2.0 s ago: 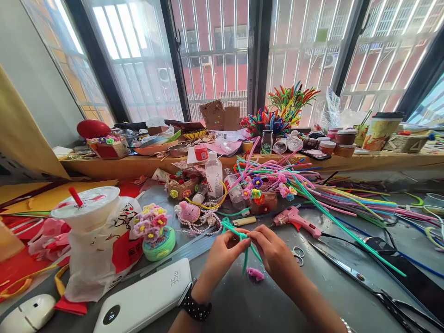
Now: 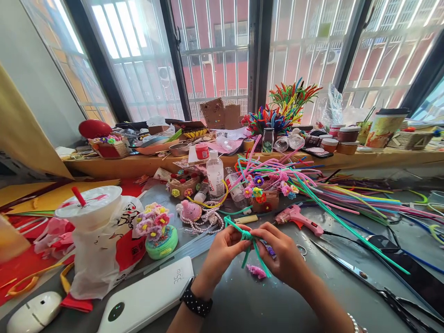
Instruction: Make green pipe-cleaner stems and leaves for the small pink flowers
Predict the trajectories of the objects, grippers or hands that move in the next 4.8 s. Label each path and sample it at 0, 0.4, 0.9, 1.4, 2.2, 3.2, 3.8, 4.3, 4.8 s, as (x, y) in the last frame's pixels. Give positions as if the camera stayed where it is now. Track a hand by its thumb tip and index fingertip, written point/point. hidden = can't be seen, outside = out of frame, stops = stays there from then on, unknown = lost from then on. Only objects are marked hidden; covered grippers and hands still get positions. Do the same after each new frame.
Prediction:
green pipe-cleaner stem with leaves: (248, 237) (247, 236) (248, 237) (251, 235) (258, 237) (254, 241) (252, 234) stops
left hand: (252, 241)/(250, 231) (253, 241)/(250, 231) (251, 240)/(249, 233) (252, 240)/(254, 236) (251, 247)/(263, 246) (256, 247)/(260, 242) (253, 240)/(254, 234) stops
right hand: (260, 243)/(249, 236) (260, 251)/(249, 238) (256, 245)/(249, 237) (258, 235)/(259, 243) (259, 231)/(268, 245) (259, 239)/(260, 247) (258, 233)/(258, 241) (261, 233)/(259, 241) (260, 240)/(253, 242)

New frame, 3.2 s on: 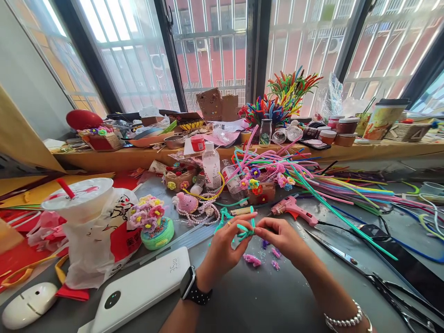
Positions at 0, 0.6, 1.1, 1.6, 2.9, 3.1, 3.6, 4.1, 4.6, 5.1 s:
left hand: (250, 237)/(254, 232) (248, 230)/(249, 225) (248, 230)/(247, 224) (248, 231)/(246, 226) (247, 232)/(244, 222) (249, 235)/(244, 220) (252, 241)/(247, 225) (246, 233)/(245, 219) (243, 229)/(250, 230) (237, 223)/(235, 211)
right hand: (254, 229)/(255, 237) (253, 224)/(253, 232) (256, 223)/(254, 232) (255, 230)/(248, 232) (253, 231)/(245, 228) (256, 225)/(251, 230) (254, 222)/(253, 231) (255, 224)/(254, 235) (256, 223)/(253, 232) (253, 225)/(251, 234)

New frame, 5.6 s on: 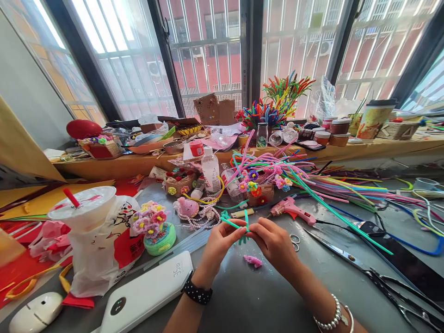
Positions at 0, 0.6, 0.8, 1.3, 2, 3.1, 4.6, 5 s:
left hand: (246, 228)/(246, 223) (243, 225)/(239, 218) (242, 224)/(239, 218) (242, 225)/(240, 217) (249, 233)/(246, 225) (251, 239)/(250, 230) (248, 234)/(247, 227) (246, 232)/(245, 225)

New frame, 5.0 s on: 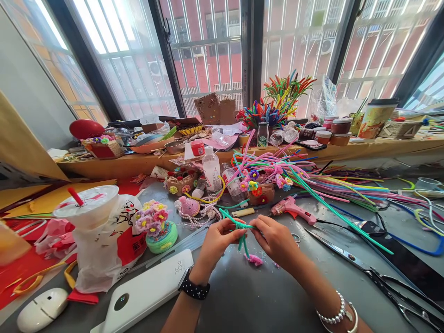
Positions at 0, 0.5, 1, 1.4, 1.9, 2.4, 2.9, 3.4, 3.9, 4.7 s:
green pipe-cleaner stem with leaves: (242, 227) (241, 227) (240, 225) (242, 227) (241, 226) (245, 227) (252, 245) (248, 235) (242, 228) (242, 228)
left hand: (246, 231)/(246, 225) (247, 231)/(245, 226) (242, 227)/(244, 224) (246, 231)/(246, 222) (247, 232)/(246, 223) (250, 233)/(253, 226) (255, 250)/(254, 246) (251, 240)/(252, 238) (248, 235)/(246, 227) (248, 231)/(243, 228)
right hand: (252, 230)/(249, 230) (252, 231)/(243, 225) (252, 239)/(240, 223) (252, 234)/(242, 223) (253, 234)/(243, 225) (253, 227)/(252, 233) (253, 232)/(260, 243) (250, 226)/(253, 225) (251, 226)/(252, 240) (250, 227)/(251, 243)

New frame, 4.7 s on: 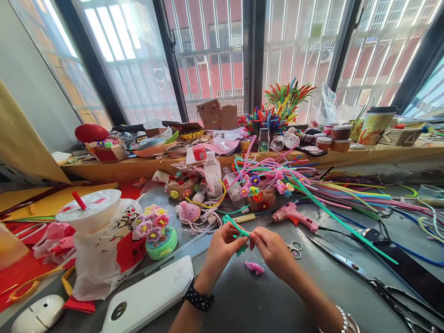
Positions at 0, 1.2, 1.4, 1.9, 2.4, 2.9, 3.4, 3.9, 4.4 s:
green pipe-cleaner stem with leaves: (243, 235) (243, 237) (245, 236) (246, 235) (248, 238) (249, 240) (246, 239) (237, 229) (240, 231)
left hand: (249, 238)/(245, 235) (250, 239)/(242, 234) (252, 239)/(244, 232) (253, 243)/(250, 234) (250, 240)/(249, 235) (251, 237)/(248, 235) (251, 238)/(247, 235) (236, 225)/(235, 225) (239, 226)/(241, 235)
right hand: (251, 234)/(252, 250) (249, 235)/(251, 243) (248, 237)/(249, 241) (249, 234)/(251, 240) (249, 239)/(251, 245) (254, 245)/(251, 245) (250, 245)/(248, 243) (243, 251)/(244, 252) (244, 251)/(247, 257)

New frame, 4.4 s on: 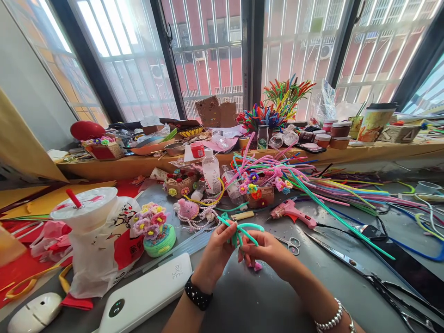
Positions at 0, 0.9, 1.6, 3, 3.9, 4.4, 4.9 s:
green pipe-cleaner stem with leaves: (237, 228) (242, 240) (243, 240) (244, 235) stops
left hand: (236, 224)/(238, 232) (242, 232)/(240, 234) (253, 240)/(250, 238) (248, 235)/(252, 230) (242, 228)/(244, 237) (249, 238)/(244, 232) (249, 241)/(242, 232)
right hand: (241, 248)/(243, 254) (251, 225)/(253, 234) (249, 230)/(249, 233) (250, 233)/(246, 234) (246, 233)/(242, 234) (248, 233)/(243, 234) (248, 233)/(245, 235)

